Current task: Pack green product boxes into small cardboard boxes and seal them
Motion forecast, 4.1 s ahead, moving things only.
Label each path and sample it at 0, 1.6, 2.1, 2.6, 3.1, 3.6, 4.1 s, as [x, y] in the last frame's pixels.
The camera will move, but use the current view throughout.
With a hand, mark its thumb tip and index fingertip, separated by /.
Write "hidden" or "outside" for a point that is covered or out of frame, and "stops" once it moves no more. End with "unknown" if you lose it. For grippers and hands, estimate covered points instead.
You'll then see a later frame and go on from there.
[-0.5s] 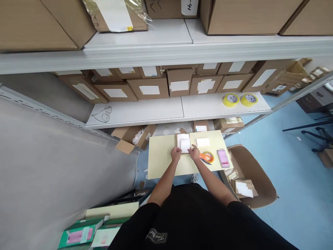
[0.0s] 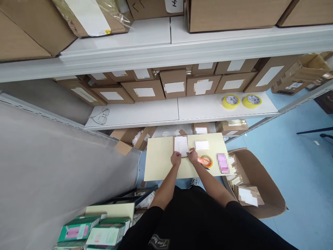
small taped cardboard box: [181, 147] [168, 146] [215, 147] [280, 177] [242, 174] stops
right hand: [188, 153]/[189, 150] [171, 154]/[172, 150] [214, 160]/[218, 154] unknown

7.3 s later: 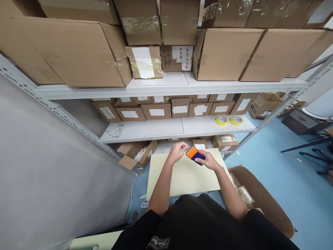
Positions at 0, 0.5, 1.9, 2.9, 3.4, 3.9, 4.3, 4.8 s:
orange and blue tape dispenser: [196, 155] hidden [202, 125] stops
green product box: outside outside outside outside outside outside outside [102, 249]
left hand: [188, 146]/[188, 149] [202, 143]/[200, 135] [188, 158]/[185, 153] outside unknown

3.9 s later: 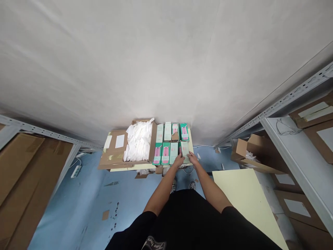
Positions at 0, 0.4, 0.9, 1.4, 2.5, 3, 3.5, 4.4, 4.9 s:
green product box: [185, 151] [186, 150] [198, 150] [243, 180] [274, 212] [252, 211] [257, 207] [251, 204] [255, 206]
left hand: [186, 157]/[185, 152] [183, 158]/[183, 150] [193, 160]/[194, 149] [231, 187]/[238, 176] [249, 202]/[264, 205] [241, 198]/[250, 199] [249, 203]/[259, 208] [261, 197]/[265, 193] [247, 205]/[263, 206]
right hand: [186, 153]/[185, 151] [186, 156]/[188, 151] [199, 158]/[202, 152] [241, 191]/[246, 183] [266, 209]/[274, 215] [245, 211]/[253, 219] [252, 205]/[258, 207] [245, 208]/[255, 210] [255, 208]/[260, 212]

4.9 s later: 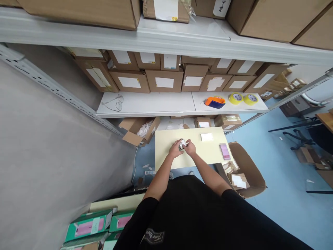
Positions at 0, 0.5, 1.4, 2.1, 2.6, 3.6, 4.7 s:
white tumbler with lid: hidden hidden [182, 145] [192, 131] [192, 136] [209, 133] [206, 132]
left hand: [182, 152]/[182, 141] [182, 151]/[182, 140] [182, 152]/[183, 139] [183, 151]/[182, 140] [192, 142]/[187, 127] [219, 131]/[205, 120] [217, 127]/[197, 115]
right hand: [184, 146]/[186, 143] [188, 145]/[186, 142] [184, 150]/[183, 144] [196, 128]/[201, 123] [193, 129]/[199, 126] [213, 146]/[214, 122] [211, 144]/[216, 123]

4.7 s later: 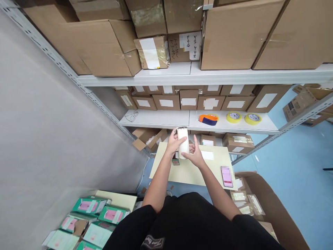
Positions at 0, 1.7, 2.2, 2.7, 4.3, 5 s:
green product box: [176, 158] [174, 158] [173, 158] [173, 155] [160, 145] [162, 146]
white tumbler with lid: [183, 142] [174, 151] [173, 155] hidden hidden hidden
left hand: [187, 138]/[177, 127] [174, 155]/[175, 146] [170, 152]/[170, 152] [172, 152]/[174, 151] [157, 145]/[157, 143] [188, 132]/[190, 126]
right hand: [183, 153]/[195, 136] [178, 154]/[178, 158] [175, 155]/[175, 156] [174, 159]/[174, 156] [161, 147]/[164, 143] [204, 138]/[206, 132]

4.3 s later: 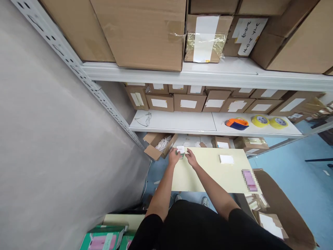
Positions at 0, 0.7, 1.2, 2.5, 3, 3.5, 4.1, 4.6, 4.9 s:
orange and blue tape dispenser: [237, 124] [237, 124] [236, 122] [232, 174] [238, 177] [238, 177] [238, 177] hidden hidden
left hand: [180, 152]/[179, 150] [226, 139]/[227, 132] [229, 139]/[229, 133] [211, 160]/[212, 155] [222, 166]/[222, 160] [191, 213]/[186, 202] outside unknown
right hand: [185, 154]/[186, 149] [241, 145]/[242, 138] [238, 127]/[236, 121] [234, 177]/[234, 175] [239, 159]/[237, 154] [206, 172]/[200, 163] outside/[163, 247] outside outside

